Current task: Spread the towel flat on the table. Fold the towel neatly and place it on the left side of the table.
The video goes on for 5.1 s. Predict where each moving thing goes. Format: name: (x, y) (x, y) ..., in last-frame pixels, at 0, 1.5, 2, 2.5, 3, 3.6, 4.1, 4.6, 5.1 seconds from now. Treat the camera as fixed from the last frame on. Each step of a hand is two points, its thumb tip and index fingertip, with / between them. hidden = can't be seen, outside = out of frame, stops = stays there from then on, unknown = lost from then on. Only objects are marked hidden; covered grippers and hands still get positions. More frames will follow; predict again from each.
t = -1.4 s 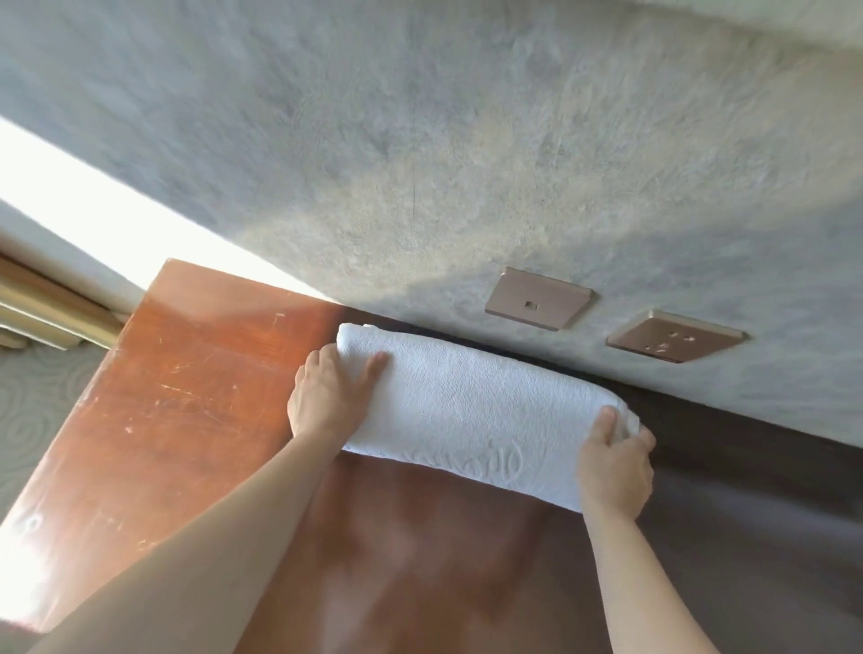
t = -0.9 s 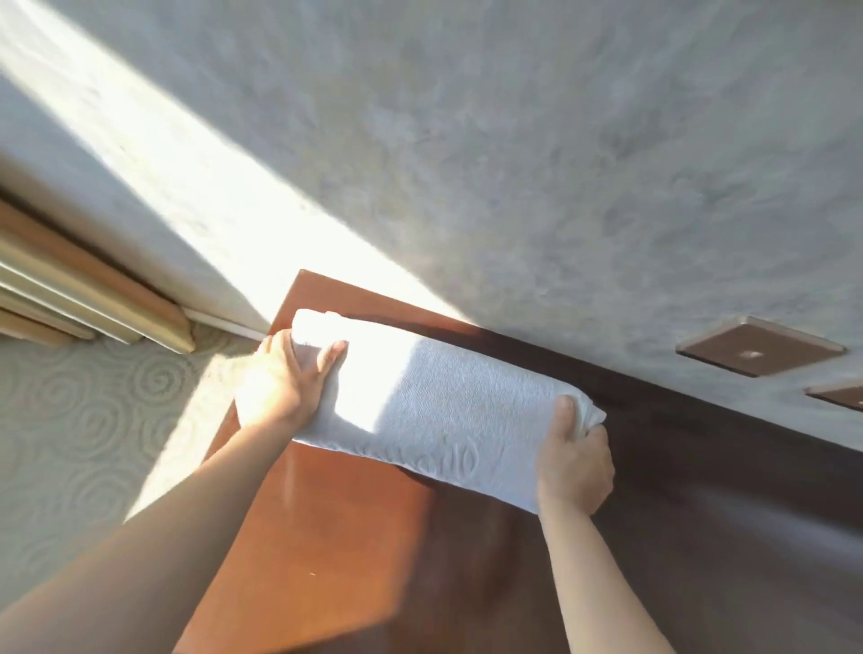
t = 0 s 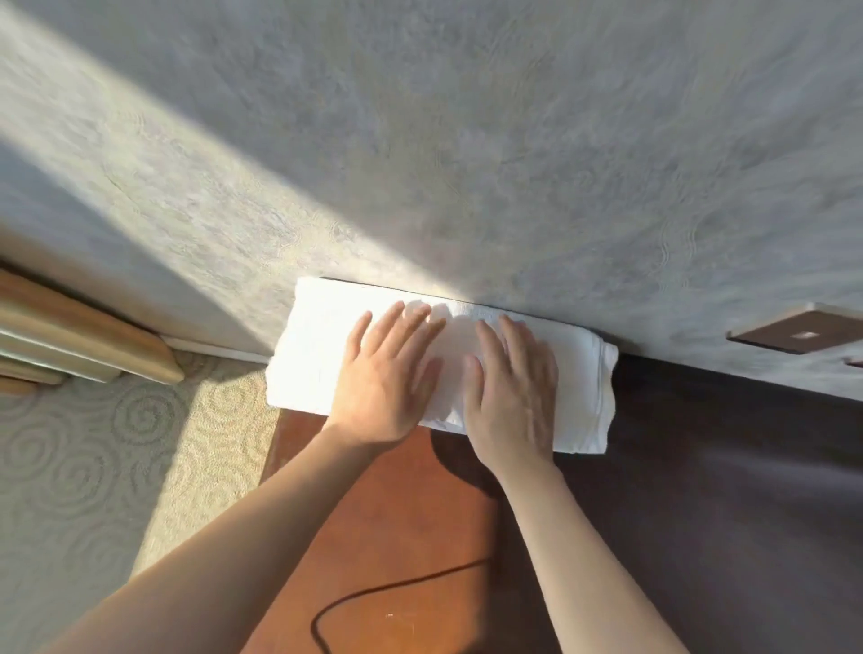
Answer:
left hand: (432, 355)/(431, 316) outside unknown
right hand: (479, 355)/(491, 325) outside unknown

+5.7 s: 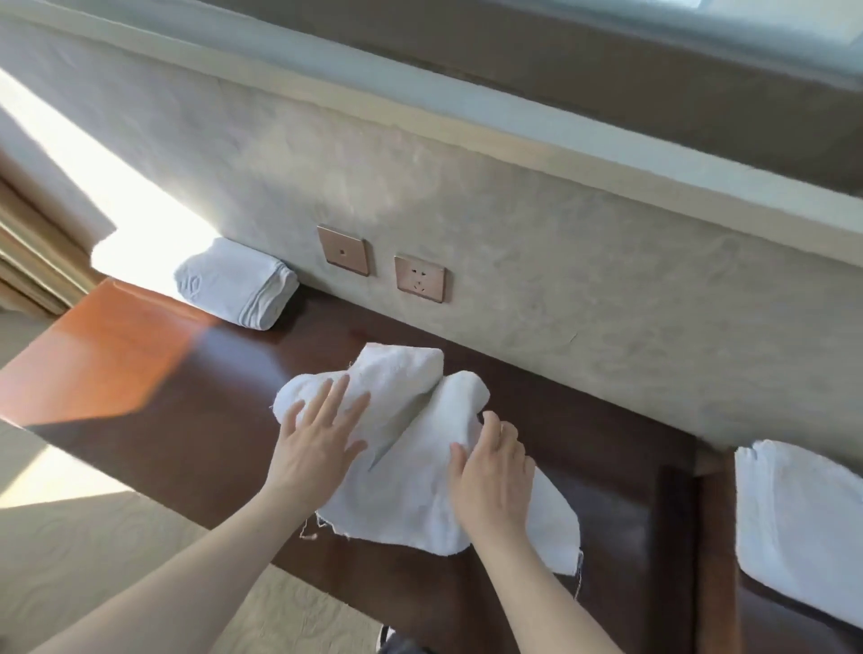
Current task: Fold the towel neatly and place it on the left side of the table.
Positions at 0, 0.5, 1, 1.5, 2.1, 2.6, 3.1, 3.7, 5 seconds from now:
white towel with frayed edges: (415, 456) (400, 431) (394, 421) (377, 420) (378, 425) (377, 426) (381, 422) (379, 414) (376, 417)
left hand: (366, 435)/(367, 390) (331, 398)/(334, 366) (293, 367)/(282, 344) (284, 366)/(280, 374) (242, 399)/(230, 415) (239, 382)/(205, 396) (329, 360)/(343, 328) (335, 294)/(308, 304) (343, 384)/(360, 355)
right hand: (454, 447)/(482, 429) (372, 407)/(385, 374) (325, 394)/(347, 366) (306, 394)/(331, 368) (301, 396)/(331, 366) (311, 393)/(344, 360) (325, 374)/(362, 349) (332, 373)/(370, 345) (375, 404)/(397, 382)

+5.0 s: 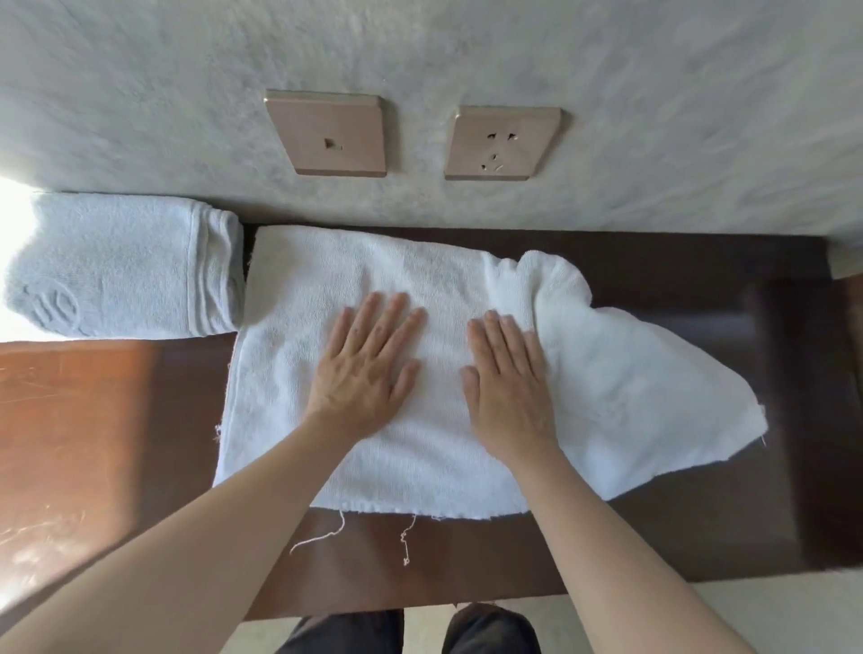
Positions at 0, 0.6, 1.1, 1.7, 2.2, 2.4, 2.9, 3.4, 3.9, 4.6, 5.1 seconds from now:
white towel with frayed edges: (472, 378) (493, 397) (488, 387) (502, 375) (512, 379) (521, 377) (502, 380) (516, 386) (561, 415) (542, 407) (562, 421)
left hand: (412, 357)/(410, 306) (624, 389)/(606, 329) (609, 398)/(592, 339) (614, 396)/(595, 342) (618, 397)/(594, 346) (620, 398)/(599, 345) (616, 401)/(598, 347) (617, 400)/(601, 349) (729, 494)/(689, 413) (639, 499)/(682, 441) (680, 533)/(675, 498)
right hand: (471, 365)/(481, 320) (688, 348)/(691, 315) (679, 348)/(682, 381) (699, 323)/(716, 322) (734, 296)/(740, 317) (761, 286)/(763, 298) (648, 346)/(662, 305) (735, 412)/(775, 398) (770, 427)/(756, 424) (764, 444)/(748, 455) (788, 461)/(799, 479)

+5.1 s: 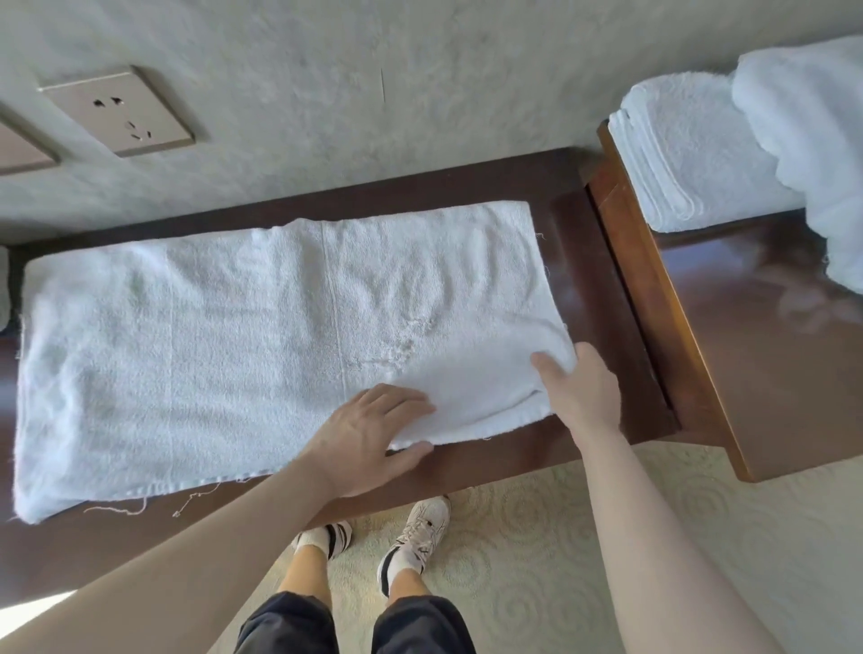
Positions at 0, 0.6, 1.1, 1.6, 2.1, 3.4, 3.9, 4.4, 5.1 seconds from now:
left hand: (423, 436)/(428, 407) (387, 330)/(375, 281) (385, 330)/(373, 280) (385, 331)/(370, 280) (385, 329)/(370, 280) (282, 302)/(285, 266) (224, 312)/(203, 265) (149, 303)/(128, 259) (150, 308)/(125, 261)
right hand: (539, 351)/(561, 367) (453, 335)/(474, 291) (454, 258)/(477, 220) (466, 221)/(492, 188) (473, 261)/(507, 227) (307, 298)/(328, 266) (277, 307)/(301, 261) (285, 309)/(303, 263) (185, 314)/(194, 268)

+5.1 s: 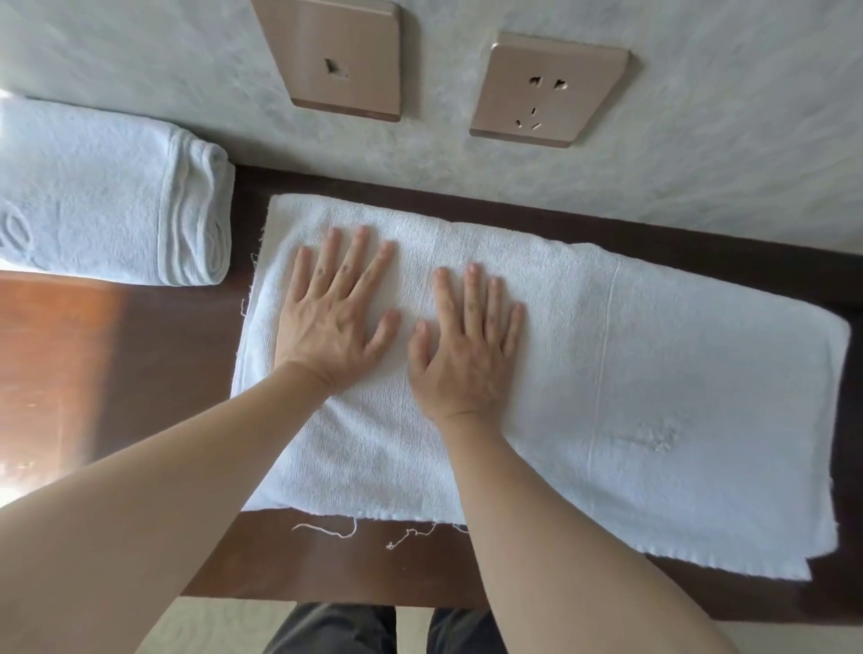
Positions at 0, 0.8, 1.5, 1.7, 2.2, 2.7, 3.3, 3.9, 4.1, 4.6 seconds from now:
white towel with frayed edges: (533, 384) (533, 384) (533, 384) (533, 384) (533, 384) (554, 403) (545, 395) (427, 381) (405, 378) (399, 362)
left hand: (394, 306)/(381, 240) (376, 399)/(374, 336) (373, 460)/(380, 397) (416, 462)/(402, 393) (595, 439)/(579, 398) (807, 439)/(792, 400) (747, 276)/(668, 318) (333, 247)/(324, 221) (288, 262)/(280, 254) (239, 346)/(241, 305)
right hand: (426, 324)/(451, 272) (430, 321)/(450, 271) (540, 440)/(572, 390) (552, 449)/(580, 397) (731, 479)/(759, 435) (803, 445)/(793, 464) (635, 411)/(653, 388) (291, 380)/(296, 335) (253, 375)/(262, 327) (268, 390)/(279, 386)

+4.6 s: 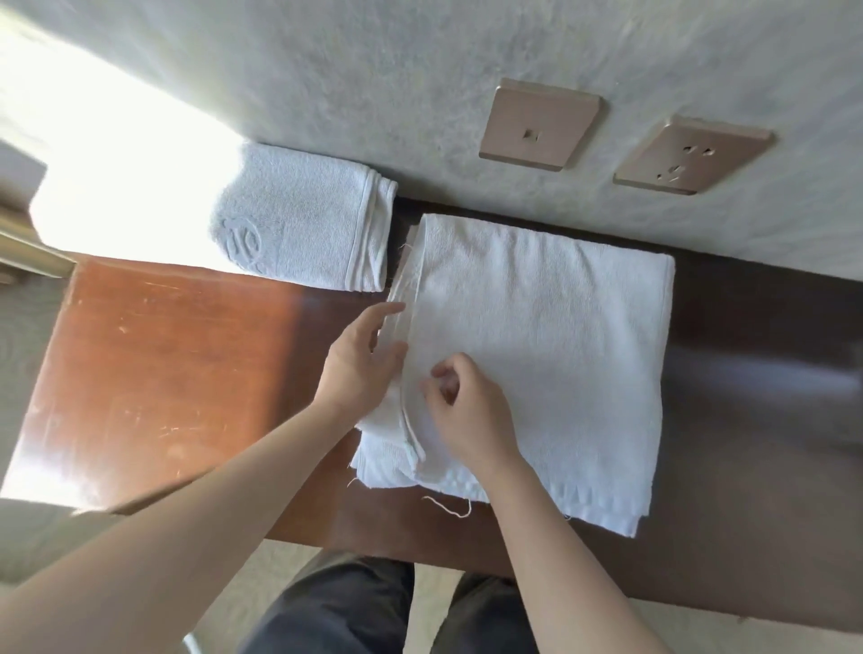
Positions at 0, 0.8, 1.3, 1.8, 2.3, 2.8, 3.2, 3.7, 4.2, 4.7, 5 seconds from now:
white towel with frayed edges: (526, 364) (514, 384) (506, 381) (495, 382) (497, 373) (498, 375) (525, 377) (541, 387) stops
left hand: (401, 342)/(406, 309) (375, 430)/(385, 431) (396, 437)/(368, 459) (390, 440)/(359, 472) (378, 437)/(360, 466) (484, 421)/(459, 369) (461, 361)/(503, 312) (540, 417)/(528, 351) (528, 380)/(516, 324) (534, 292)/(526, 252) (499, 271)/(489, 234)
right hand: (425, 379)/(431, 377) (409, 390)/(414, 388) (414, 311)/(418, 303) (406, 235)/(417, 239) (425, 257)/(411, 261) (508, 335)/(502, 293) (555, 392)/(587, 351) (587, 403)/(595, 355) (575, 321)/(584, 272) (590, 316)/(593, 269) (587, 315)/(593, 267)

